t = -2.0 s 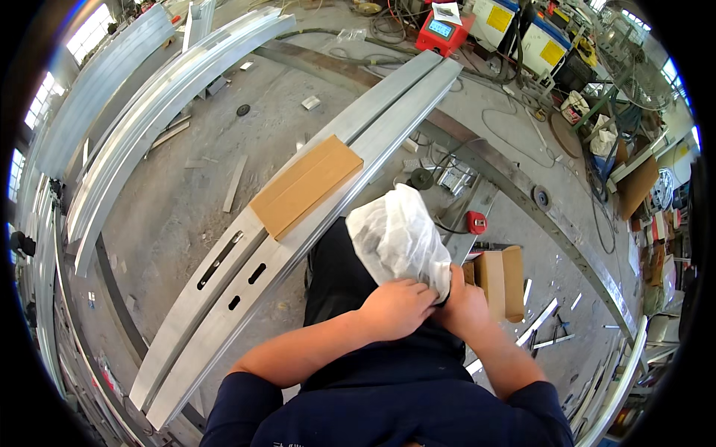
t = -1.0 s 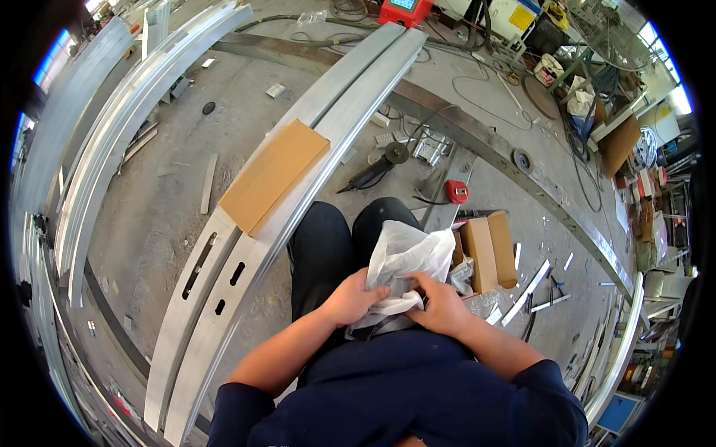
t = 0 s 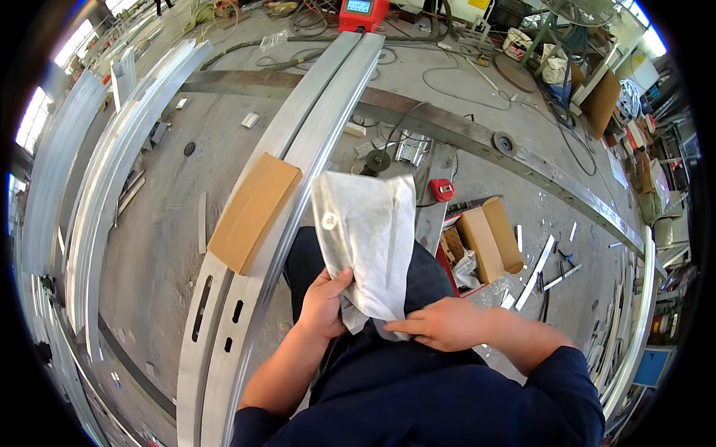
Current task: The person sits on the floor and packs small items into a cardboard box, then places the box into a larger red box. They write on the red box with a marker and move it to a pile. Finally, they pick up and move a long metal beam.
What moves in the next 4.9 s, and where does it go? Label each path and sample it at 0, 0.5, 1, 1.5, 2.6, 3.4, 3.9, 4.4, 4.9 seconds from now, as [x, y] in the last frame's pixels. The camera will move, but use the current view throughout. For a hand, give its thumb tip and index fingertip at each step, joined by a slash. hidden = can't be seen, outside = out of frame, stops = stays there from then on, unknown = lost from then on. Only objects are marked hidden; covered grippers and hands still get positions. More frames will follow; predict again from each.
door handle plate in white bag: [365, 246] [331, 238] [231, 181] [233, 164] [133, 227] outside outside [281, 388] [287, 383]
red cardboard box with hinged lid: [475, 246] [475, 246] [468, 254] [468, 266] [571, 236] [174, 361] [195, 356] [192, 372] [192, 372]
brass lock cylinder with keys: hidden [452, 242] [438, 261] [438, 271] hidden [199, 379] [222, 366] [211, 388] [211, 388]
metal handle in crumpled translucent wrap: [465, 269] [465, 269] [459, 280] [460, 289] [565, 263] [198, 340] [203, 334] [191, 359] [191, 359]
left hand: [347, 269]/[356, 257] [323, 290]/[309, 267] [225, 212]/[193, 205] [228, 180]/[203, 184] [154, 291]/[136, 268] outside outside [302, 429]/[288, 417] [285, 417]/[274, 411]
right hand: [418, 340]/[391, 324] [447, 281]/[452, 285] [460, 299]/[457, 309] [460, 305]/[458, 307] [560, 299]/[561, 286] [228, 314]/[223, 310] [204, 303]/[211, 293] [240, 332]/[235, 325] [331, 352]/[293, 346]

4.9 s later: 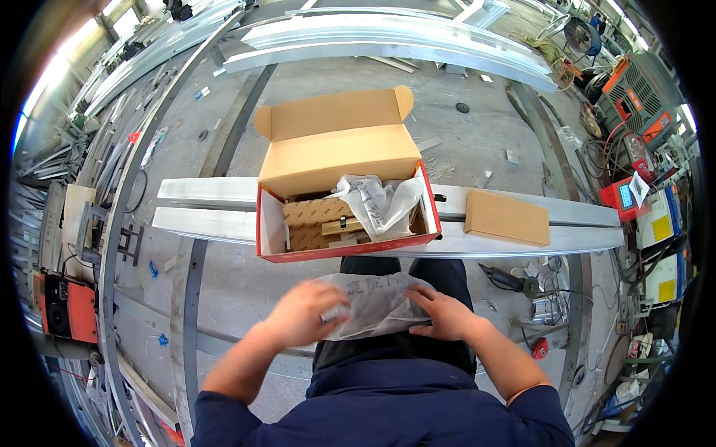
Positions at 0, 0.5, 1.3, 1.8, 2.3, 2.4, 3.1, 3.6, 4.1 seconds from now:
door handle plate in white bag: [375, 304] [362, 304] stops
brass lock cylinder with keys: [342, 228] [335, 220] [323, 208] [223, 189] [245, 188] [239, 209] stops
flat silver strike plate: hidden hidden hidden [325, 236] [325, 236] [325, 236] [344, 220] [310, 214] [320, 215]
left hand: [344, 317]/[346, 304] [347, 236]/[345, 224] [301, 224]/[312, 200] [229, 201]/[223, 192] [261, 190]/[252, 179] [302, 206]/[296, 193] [317, 221]/[316, 211] [283, 240]/[287, 221] [293, 238]/[293, 223]

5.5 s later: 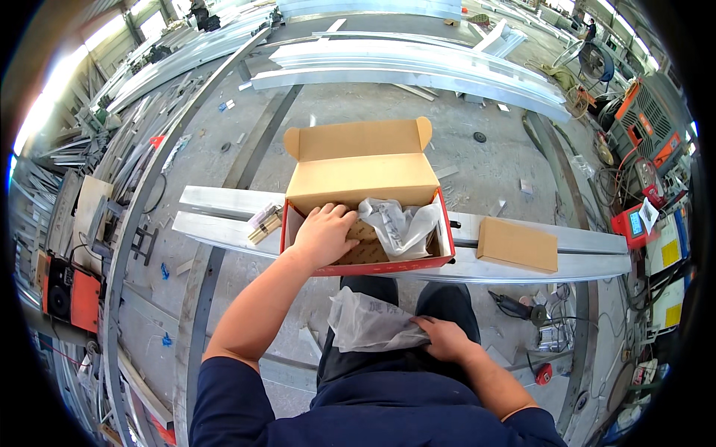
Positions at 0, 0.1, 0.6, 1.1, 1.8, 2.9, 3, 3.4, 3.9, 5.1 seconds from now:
door handle plate in white bag: [374, 322] [377, 318] [366, 199] [423, 193] [421, 231] [416, 192] [421, 191] [400, 206] [322, 230] [351, 255]
metal handle in crumpled translucent wrap: [398, 227] [398, 227] [398, 227] [408, 237] hidden [415, 236] [415, 236] [415, 236] [390, 222] [384, 225]
left hand: [354, 242]/[352, 217] [353, 240]/[351, 219] [310, 212]/[308, 198] [388, 235]/[396, 220] [393, 233]/[398, 218] [401, 237]/[401, 218] [403, 230]/[396, 218] [361, 220]/[358, 212] [275, 250]/[276, 246] [354, 231]/[358, 219]
right hand: [425, 344]/[413, 320] [427, 344]/[418, 318] [450, 250]/[447, 200] [490, 243]/[492, 196] [477, 232]/[454, 210] [469, 211]/[459, 167] [465, 209]/[453, 168] [439, 216]/[423, 181] [399, 237]/[409, 224] [401, 238]/[400, 205]

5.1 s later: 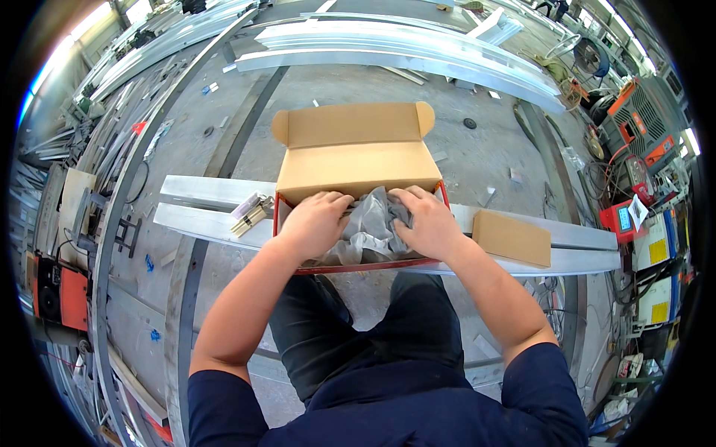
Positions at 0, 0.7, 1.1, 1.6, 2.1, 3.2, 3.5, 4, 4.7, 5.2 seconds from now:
door handle plate in white bag: [341, 248] [345, 251] [349, 249] [356, 249] [361, 248] [354, 250] [350, 252] stops
brass lock cylinder with keys: [251, 215] [251, 215] [251, 215] [251, 215] [251, 215] [251, 215] [251, 215] [251, 215] [252, 209] [252, 199]
metal handle in crumpled translucent wrap: [377, 218] [371, 222] [375, 221] [378, 222] [381, 220] [378, 221] [376, 225] [394, 224] stops
left hand: [344, 223]/[348, 210] [335, 228]/[335, 228] [339, 227]/[337, 225] [355, 227]/[348, 228] [353, 228]/[349, 230] [355, 222]/[347, 225] [346, 226]/[342, 225] [365, 253]/[357, 206] [256, 215]/[239, 192] [252, 215]/[241, 210]
right hand: [394, 231]/[393, 196] [384, 251]/[378, 218] [395, 253]/[377, 207] [399, 253]/[388, 195] [400, 242]/[384, 200] [376, 246]/[373, 202] [379, 248]/[377, 202] [424, 232]/[426, 189] [512, 269]/[513, 215] unknown

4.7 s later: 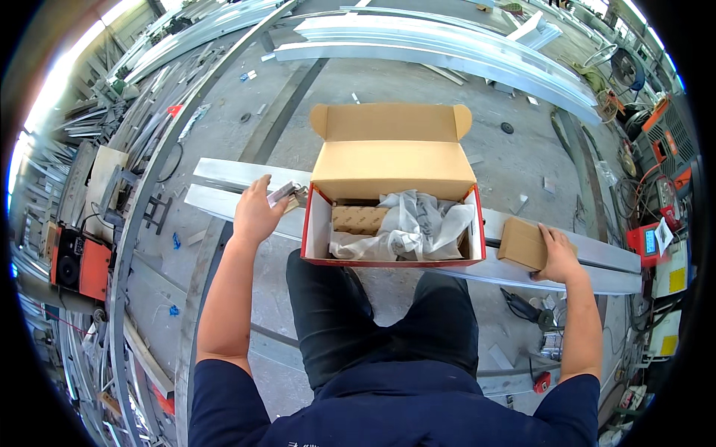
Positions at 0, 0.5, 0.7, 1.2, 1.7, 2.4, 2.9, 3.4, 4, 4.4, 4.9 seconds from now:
red cardboard box with hinged lid: [393, 212] [393, 212] [393, 212] [393, 212] [400, 213] [394, 209] [395, 204] [400, 208] [405, 248] stops
small flat brown cardboard box: [533, 246] [534, 247] [535, 247] [535, 247] [553, 219] [388, 215] [388, 216] [388, 216] hidden hidden hidden
brass lock cylinder with keys: [286, 197] [287, 187] [296, 182] [363, 226] [361, 229] hidden hidden hidden hidden hidden hidden
left hand: [290, 203]/[274, 179] [286, 203]/[275, 197] [303, 202]/[293, 192] [351, 234]/[352, 216] [331, 235]/[324, 202] [338, 205]/[312, 179] [332, 186]/[334, 170] [256, 164]/[307, 158] [300, 253]/[303, 234] [302, 264]/[308, 251] [297, 264]/[311, 257]

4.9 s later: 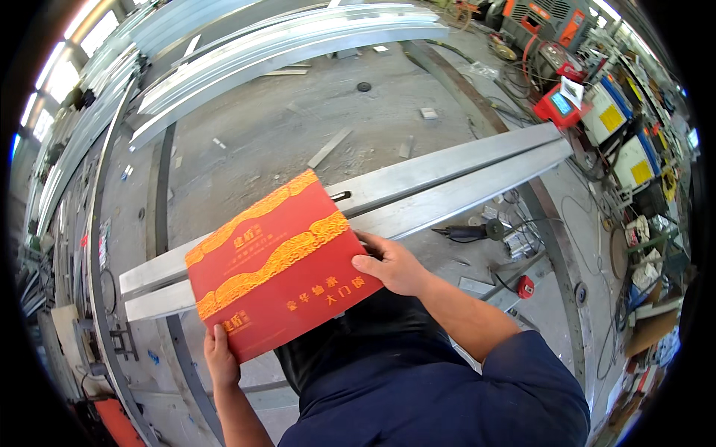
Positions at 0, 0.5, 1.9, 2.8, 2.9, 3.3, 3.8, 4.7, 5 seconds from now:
red cardboard box with hinged lid: [282, 265] [280, 264] [274, 241] [273, 243] [276, 243] [285, 244] [276, 261] [431, 114] [502, 111]
left hand: [215, 325]/[225, 313] [229, 322]/[232, 314] [262, 286]/[223, 223] [257, 280]/[249, 209] [259, 281]/[249, 212] [268, 302]/[255, 230] [264, 222]/[258, 233] [422, 53]/[411, 98] [516, 62]/[493, 99]
right hand: [355, 259]/[346, 234] [362, 260]/[349, 232] [351, 252]/[345, 222] [329, 281]/[337, 272] [317, 283]/[322, 283] [286, 295]/[279, 289] [284, 281]/[283, 285] [510, 187]/[483, 189] [559, 327]/[544, 340]

